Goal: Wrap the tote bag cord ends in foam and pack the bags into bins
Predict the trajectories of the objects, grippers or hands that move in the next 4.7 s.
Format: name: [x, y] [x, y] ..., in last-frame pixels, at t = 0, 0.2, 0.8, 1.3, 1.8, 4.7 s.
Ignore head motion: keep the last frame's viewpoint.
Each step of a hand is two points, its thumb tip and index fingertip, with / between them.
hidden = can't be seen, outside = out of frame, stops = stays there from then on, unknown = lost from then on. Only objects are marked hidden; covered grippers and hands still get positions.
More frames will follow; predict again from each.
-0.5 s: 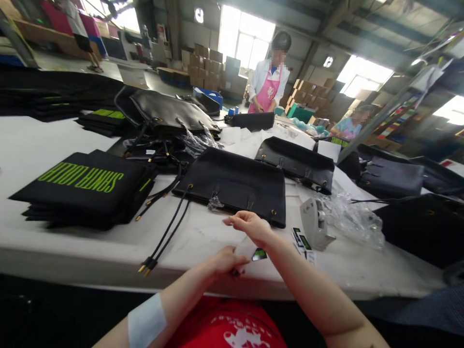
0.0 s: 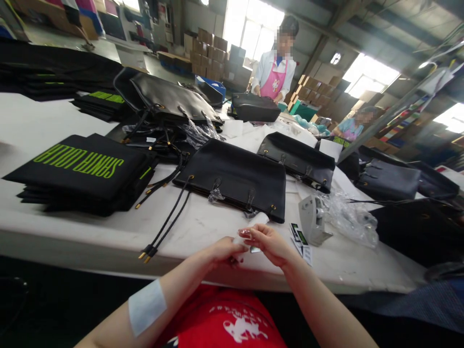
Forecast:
rolled white foam sleeve: [244, 242] [250, 232] [249, 236] [249, 235] [251, 238] [264, 248]
left hand: [250, 249]/[246, 252] [251, 248]/[245, 255] [244, 232]/[245, 252] [244, 232]/[244, 246] [249, 238]/[246, 254] [261, 251]/[264, 255]
right hand: [249, 231]/[247, 236] [256, 232]/[255, 237] [254, 232]/[253, 240] [271, 237]/[270, 246] [266, 230]/[265, 239] unknown

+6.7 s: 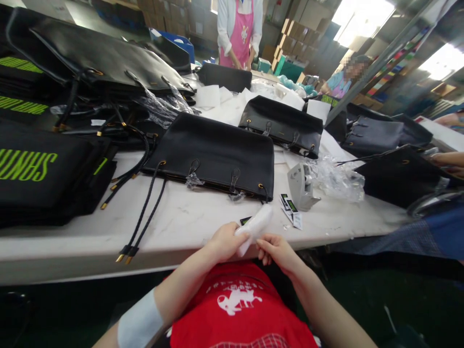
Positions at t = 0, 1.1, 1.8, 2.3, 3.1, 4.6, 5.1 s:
rolled white foam sleeve: [253, 229] [252, 227] [304, 236] [281, 244] [284, 228] stops
black gold-tipped bag cord: [146, 213] [146, 213] [146, 213] [146, 213] [170, 217] [145, 228] [151, 211]
black and green hang tag: [245, 221] [245, 221] [245, 221] [245, 221] [245, 221] hidden [246, 207]
left hand: [247, 235]/[242, 237] [233, 224]/[238, 240] [212, 205]/[212, 196] [147, 222]/[135, 213] [181, 234]/[177, 240] [212, 251]/[214, 249] [161, 233]/[158, 222]
right hand: [256, 240]/[258, 250] [258, 237]/[258, 220] [277, 229]/[281, 212] [283, 228]/[268, 220] [257, 188]/[255, 175] [233, 239]/[230, 243] [273, 206]/[271, 210]

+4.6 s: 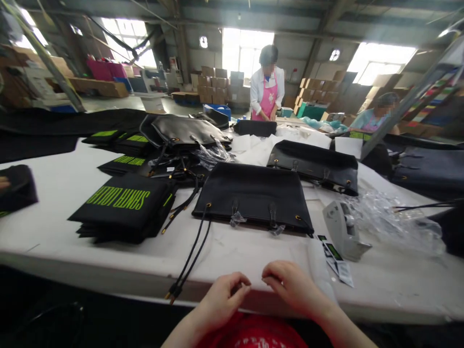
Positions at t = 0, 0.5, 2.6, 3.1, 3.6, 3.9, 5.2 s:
black gold-tipped bag cord: [193, 254] [199, 239] [219, 241] stops
black and green hang tag: hidden [279, 246] [291, 243] stops
left hand: [247, 289]/[248, 289] [203, 261]/[200, 251] unknown
right hand: [267, 279]/[265, 285] [309, 248]/[308, 252] [311, 283]/[306, 285] [308, 288]/[305, 289] [311, 289]/[307, 291] [311, 289]/[306, 293] [313, 286]/[309, 289]

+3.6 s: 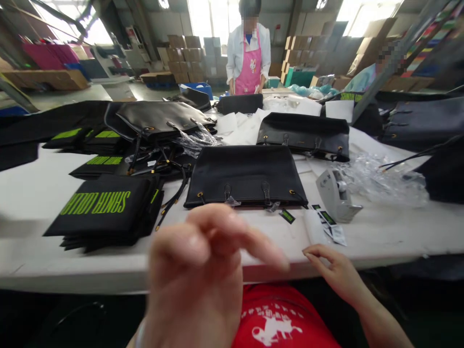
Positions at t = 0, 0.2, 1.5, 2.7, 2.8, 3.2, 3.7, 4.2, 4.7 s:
white foam sheet: hidden hidden hidden [304, 158] [312, 155] [326, 153] [248, 254] [227, 324] [158, 328]
black gold-tipped bag cord: [214, 228] [214, 228] [214, 228] [214, 228] [214, 228] [214, 228] [214, 228] [214, 228] [220, 241]
left hand: [199, 248]/[217, 232] [228, 206]/[246, 210] [268, 225]/[257, 217] [263, 242]/[259, 223] [264, 241]/[260, 223] [268, 241]/[260, 223] [214, 264]/[226, 248] [198, 312]/[206, 293] [138, 324]/[144, 315]
right hand: [308, 256]/[305, 258] [308, 256]/[304, 259] [310, 253]/[307, 256] [307, 142]/[310, 145] [316, 136]/[319, 142] [356, 145]/[347, 151] [274, 222]/[269, 224] [222, 261]/[224, 261] [233, 243]/[210, 239]

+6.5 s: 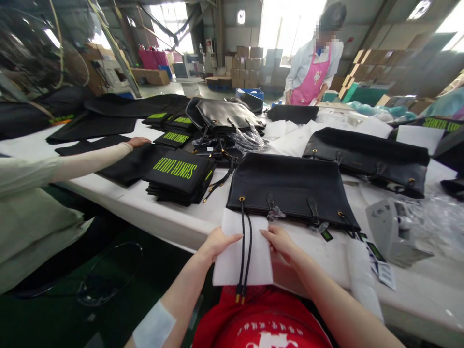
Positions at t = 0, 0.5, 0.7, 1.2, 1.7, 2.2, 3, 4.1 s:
white foam sheet: [244, 248] [239, 247] [239, 247] [219, 233] [219, 230] [220, 236] [217, 236] [232, 241]
black gold-tipped bag cord: [246, 251] [241, 286] [240, 287] [193, 260] [193, 256] [193, 264] hidden hidden
right hand: [259, 231]/[263, 238] [238, 224]/[241, 230] [238, 226]/[240, 232] [239, 232]/[230, 222] [233, 235]/[235, 232] [236, 223]/[240, 219] [235, 229]/[237, 219] [242, 224]/[234, 220]

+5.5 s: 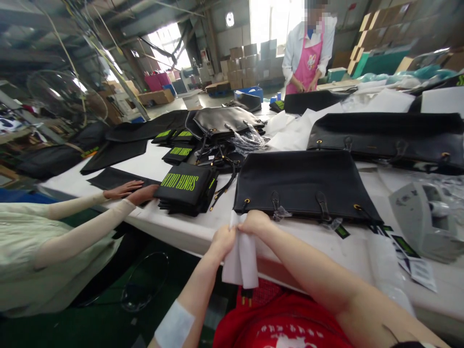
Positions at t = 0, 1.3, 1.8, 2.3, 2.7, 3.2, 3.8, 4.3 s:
white foam sheet: [241, 251] [258, 239] [254, 239] [241, 249] [243, 252] [244, 255] [240, 252] [246, 245]
black gold-tipped bag cord: [247, 295] [254, 275] [253, 272] [231, 292] [236, 295] [241, 298] hidden hidden
left hand: [235, 225]/[238, 232] [249, 221]/[236, 212] [258, 222]/[257, 224] [248, 227]/[249, 233] [249, 230]/[253, 237] [252, 236]/[255, 241] [258, 234]/[251, 226] [250, 230]/[247, 225]

